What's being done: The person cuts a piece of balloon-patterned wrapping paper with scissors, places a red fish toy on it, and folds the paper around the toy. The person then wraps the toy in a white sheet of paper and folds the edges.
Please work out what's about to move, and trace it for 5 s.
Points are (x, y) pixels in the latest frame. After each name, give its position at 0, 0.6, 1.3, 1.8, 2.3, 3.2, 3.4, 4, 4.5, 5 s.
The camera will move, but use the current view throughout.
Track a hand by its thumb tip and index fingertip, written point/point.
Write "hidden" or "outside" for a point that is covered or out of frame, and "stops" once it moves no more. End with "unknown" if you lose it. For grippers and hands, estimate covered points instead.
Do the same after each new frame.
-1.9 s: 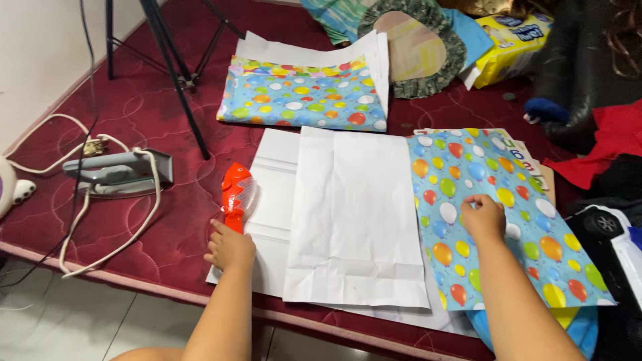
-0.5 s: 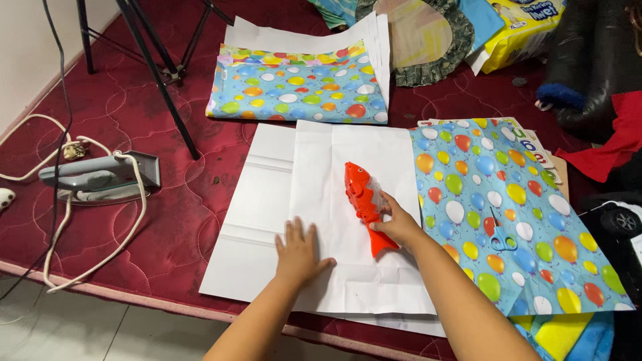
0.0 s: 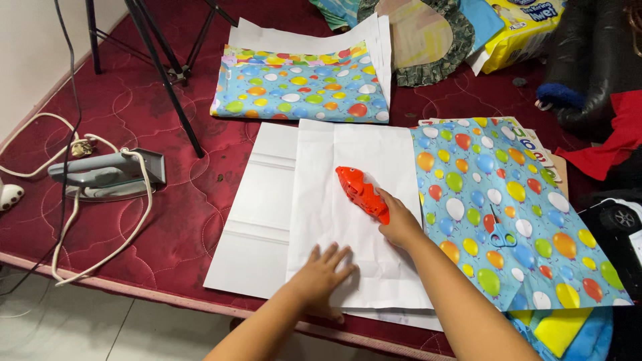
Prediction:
red fish toy: (364, 197) (351, 204) (355, 239) (355, 239) (355, 239) (355, 239) (355, 239) hidden hidden hidden
left hand: (337, 322)/(353, 264) (346, 279)/(342, 280) (343, 265)/(334, 265) (300, 202)/(296, 202) (293, 178)/(295, 182) (285, 250)/(293, 244) (280, 271)/(279, 269) (292, 193)/(294, 198) (296, 188)/(294, 198) (295, 196)/(291, 206)
right hand: (384, 227)/(378, 187) (384, 228)/(369, 197) (402, 278)/(400, 269) (409, 209)/(408, 206) (408, 194)/(423, 189) (431, 260)/(414, 251) (433, 265)/(430, 265) (426, 212)/(415, 214) (415, 195)/(422, 211) (390, 211)/(408, 178)

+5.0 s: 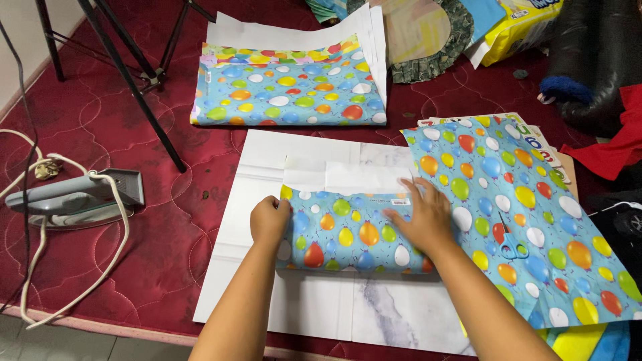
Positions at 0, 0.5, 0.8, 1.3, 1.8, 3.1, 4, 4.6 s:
red fish toy: hidden hidden hidden hidden hidden hidden (362, 224) (349, 231)
cut balloon wrapping paper with white back: (353, 227) (350, 224) (349, 226) (347, 224) (349, 224) (355, 214) (350, 233) (341, 249)
left hand: (286, 202)/(282, 213) (348, 286)/(345, 213) (344, 284)/(341, 218) (340, 278)/(342, 224) (282, 207)/(253, 197) (288, 187)/(284, 192) (268, 245)/(278, 238) (259, 259)/(258, 258)
right hand: (386, 216)/(404, 181) (359, 280)/(354, 218) (355, 280)/(354, 216) (361, 275)/(358, 220) (411, 224)/(410, 204) (410, 203)/(415, 198) (389, 245)/(383, 219) (378, 260)/(384, 238)

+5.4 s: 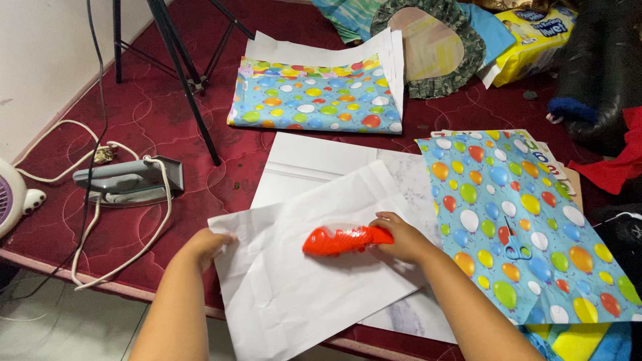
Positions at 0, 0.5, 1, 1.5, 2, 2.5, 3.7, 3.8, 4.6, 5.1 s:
red fish toy: (345, 240) (333, 244) (321, 248) stops
cut balloon wrapping paper with white back: (319, 256) (322, 260) (322, 256) (318, 254) (322, 237) (324, 237) (326, 236) (326, 232) (325, 238) (318, 244)
left hand: (237, 237)/(239, 235) (238, 205)/(228, 192) (326, 345)/(332, 310) (312, 320)/(315, 315) (313, 263)/(311, 261) (298, 290)/(296, 282) (218, 259)/(227, 260) (221, 247)/(226, 251) (214, 220)/(213, 234) (212, 239)/(215, 254)
right hand: (374, 248)/(369, 228) (364, 261)/(361, 235) (350, 266)/(345, 235) (357, 260)/(345, 231) (355, 293)/(348, 264) (373, 277)/(374, 279) (449, 254)/(444, 250) (442, 239)/(443, 247) (435, 229)/(437, 238) (389, 237)/(409, 210)

